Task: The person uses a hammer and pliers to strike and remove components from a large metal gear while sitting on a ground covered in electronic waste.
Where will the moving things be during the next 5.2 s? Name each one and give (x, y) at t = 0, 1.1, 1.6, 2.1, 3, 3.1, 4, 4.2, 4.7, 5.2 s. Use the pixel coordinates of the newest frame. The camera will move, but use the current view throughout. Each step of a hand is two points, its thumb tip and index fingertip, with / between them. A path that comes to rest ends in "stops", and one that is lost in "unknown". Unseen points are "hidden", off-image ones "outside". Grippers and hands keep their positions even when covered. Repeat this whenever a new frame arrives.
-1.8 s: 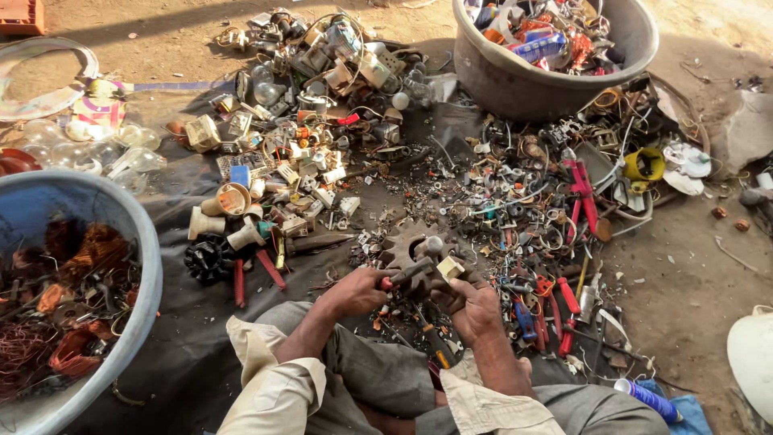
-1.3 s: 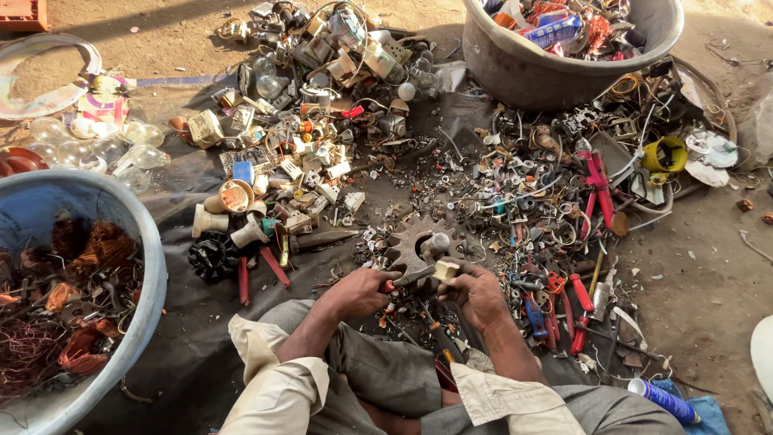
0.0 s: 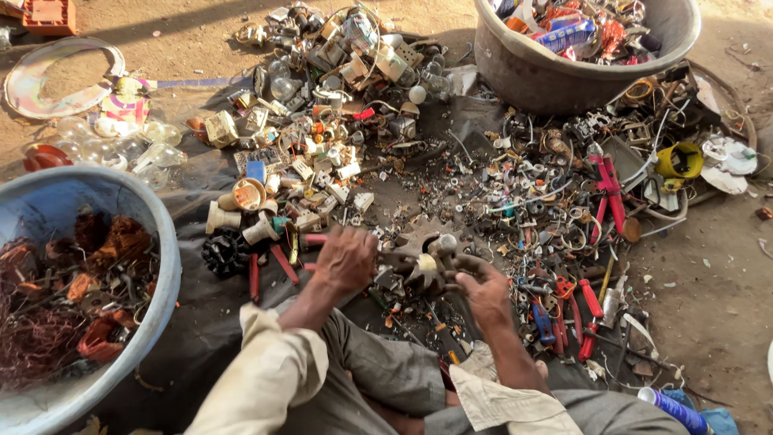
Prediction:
red-handled pliers: (356, 247) (352, 240) (346, 239) (343, 238) (351, 265) (355, 267) stops
metal hammer: (449, 254) (447, 284) (460, 278) (458, 279) (438, 282) (439, 282) (439, 284) (439, 282) (462, 284) (474, 288)
cream plastic electrical component: (425, 263) (406, 257) (405, 257) (396, 256) (410, 259) (411, 261) (417, 256) (415, 254) (415, 261) (415, 263)
left hand: (370, 252)/(365, 248) (363, 235)/(358, 233) (360, 235)/(356, 235) (353, 235)/(348, 232) (354, 263)/(351, 254) (357, 264)/(354, 256) (365, 252)/(360, 252) (367, 252)/(361, 256) stops
right hand: (459, 279)/(455, 261) (445, 316)/(444, 319) (456, 313)/(455, 313) (454, 310)/(460, 311) (436, 312)/(449, 319) (436, 312)/(448, 319) (436, 312)/(448, 321) (437, 311)/(444, 319) (453, 311)/(456, 311) (463, 318)/(465, 314)

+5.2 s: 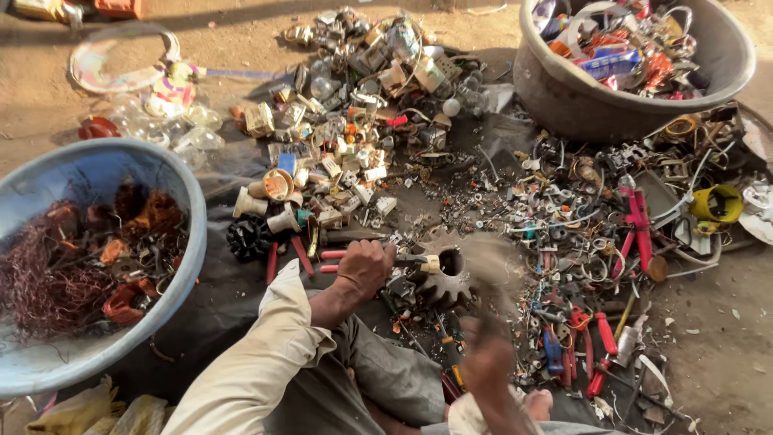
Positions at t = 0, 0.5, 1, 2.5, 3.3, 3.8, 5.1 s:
red-handled pliers: (377, 259) (379, 257) (377, 255) (397, 255) (387, 235) (386, 238) (399, 293)
metal hammer: (488, 294) (513, 306) (491, 293) (464, 341) stops
cream plastic electrical component: (431, 263) (433, 260) (431, 259) (432, 218) (403, 192) (402, 187) hidden
small metal contact with plastic fragment: hidden hidden hidden hidden (454, 212) (450, 208) (458, 281)
left hand: (384, 253)/(378, 254) (385, 251)/(380, 251) (382, 252)/(379, 252) (398, 270)/(408, 266) (397, 248)/(396, 244) (402, 243)/(396, 241) (385, 310)/(404, 296)
right hand: (474, 322)/(476, 318) (477, 322)/(481, 319) (477, 317)/(477, 319) (446, 204)/(449, 198) (459, 215)/(458, 210) (446, 208)/(451, 209) (464, 283)/(473, 276)

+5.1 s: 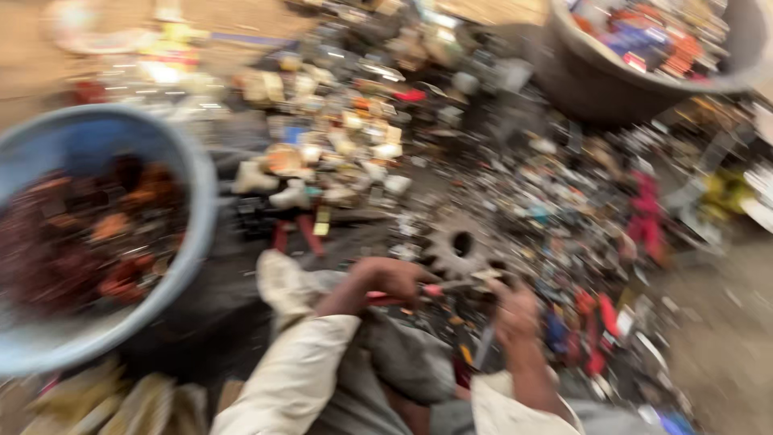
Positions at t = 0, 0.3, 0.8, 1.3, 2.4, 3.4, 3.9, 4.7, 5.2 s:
red-handled pliers: (429, 290) (429, 283) (398, 259) (398, 259) (397, 261) (399, 260) (398, 260) (400, 256) (395, 264)
metal hammer: (486, 341) (486, 341) (486, 341) (513, 309) (487, 289) (513, 284) (513, 281) (492, 284) (493, 292)
small metal contact with plastic fragment: (487, 277) (478, 273) (444, 250) (443, 251) (444, 254) (445, 249) (444, 248) (448, 248) (444, 255)
left hand: (416, 309)/(433, 293) (410, 299)/(426, 286) (394, 264)/(378, 264) (395, 265)/(377, 267) (399, 269)/(383, 268) (394, 270)/(386, 268) (395, 268)/(380, 268) (394, 273)/(387, 267) (393, 272)/(380, 270)
right hand: (494, 280)/(502, 272) (485, 275)/(485, 270) (489, 277)/(490, 269) (497, 309)/(502, 312) (480, 311)/(496, 291) (491, 312)/(513, 282) (487, 306)/(505, 284) (478, 303)/(492, 285) (481, 309)/(484, 304)

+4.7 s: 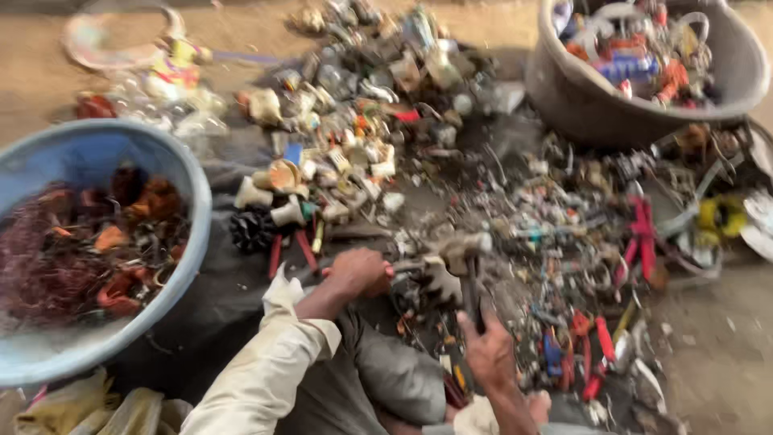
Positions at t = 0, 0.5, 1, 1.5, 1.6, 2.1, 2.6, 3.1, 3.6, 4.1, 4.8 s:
red-handled pliers: (386, 269) (382, 277) (377, 266) (376, 249) (375, 249) (377, 249) (377, 248) (378, 246) (378, 251) (384, 265) (367, 244)
metal hammer: (469, 285) (471, 294) (507, 312) (461, 295) stops
small metal contact with plastic fragment: (432, 261) (428, 268) (423, 254) (418, 227) (419, 225) (421, 225) (422, 224) (422, 224) (421, 227) (432, 245) hidden
left hand: (380, 286)/(374, 280) (379, 285)/(367, 283) (374, 276)/(359, 278) (361, 265)/(359, 253) (362, 263)/(360, 252) (366, 261)/(362, 250) (363, 262)/(360, 251) (367, 260)/(361, 256) (365, 265)/(361, 256) (377, 275)/(372, 274) (368, 254)/(370, 249)
right hand: (462, 313)/(474, 296) (464, 320)/(467, 315) (495, 315)/(493, 306) (442, 271)/(442, 270) (442, 271)/(442, 271) (448, 272)/(443, 276) (443, 270)/(444, 268) (443, 269)/(442, 270) (467, 276)/(469, 272) (442, 249)/(443, 224) (467, 305)/(463, 286)

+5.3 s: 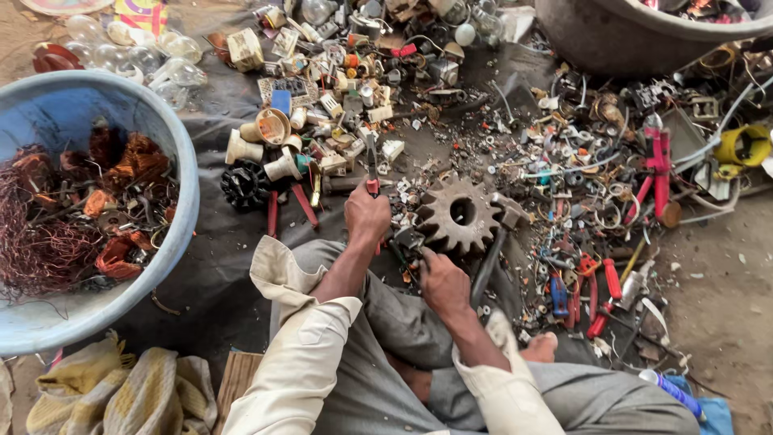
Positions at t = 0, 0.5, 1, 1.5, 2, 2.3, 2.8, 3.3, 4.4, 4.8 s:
small white plastic piece: hidden hidden (438, 254) (532, 237) hidden hidden hidden hidden hidden hidden
left hand: (377, 199)/(373, 181) (374, 184)/(372, 173) (375, 186)/(374, 180) (379, 191)/(377, 185) (379, 199)/(376, 190) (383, 198)/(379, 188) (382, 198)/(381, 188) (386, 201)/(384, 198) (391, 197)/(391, 187) (393, 198)/(388, 192)
right hand: (422, 264)/(427, 252) (412, 263)/(421, 242) (441, 262)/(443, 258) (542, 233)/(539, 225) (531, 174)/(523, 158) (555, 184)/(547, 171) (551, 145)/(555, 150) (525, 157)/(524, 145) (548, 128)/(548, 124) (473, 143)/(474, 134)

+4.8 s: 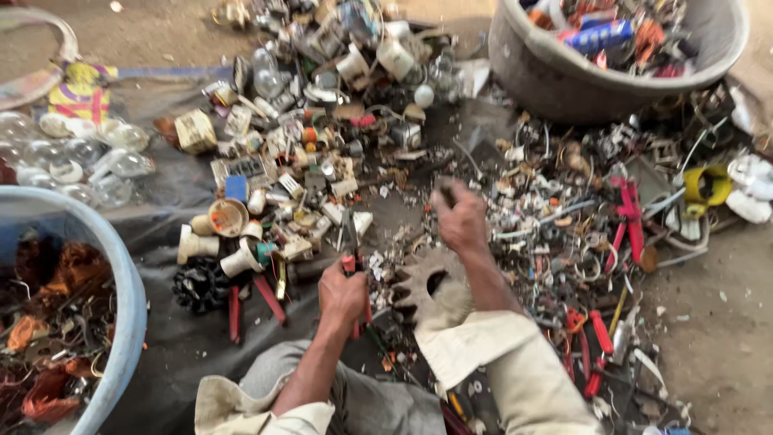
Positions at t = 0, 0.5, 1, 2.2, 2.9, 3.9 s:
red-handled pliers: (353, 262) (351, 260) (351, 254) (353, 255) (357, 254) (387, 311)
left hand: (361, 271)/(357, 263) (360, 271)/(357, 260) (359, 267)/(356, 258) (359, 269)/(358, 260) (364, 265)/(360, 251) (382, 281)/(363, 284)
right hand: (438, 208)/(439, 197) (463, 215)/(465, 204) (459, 238)/(463, 226) (492, 244)/(495, 235) (523, 241)/(528, 232) (448, 332)/(456, 319)

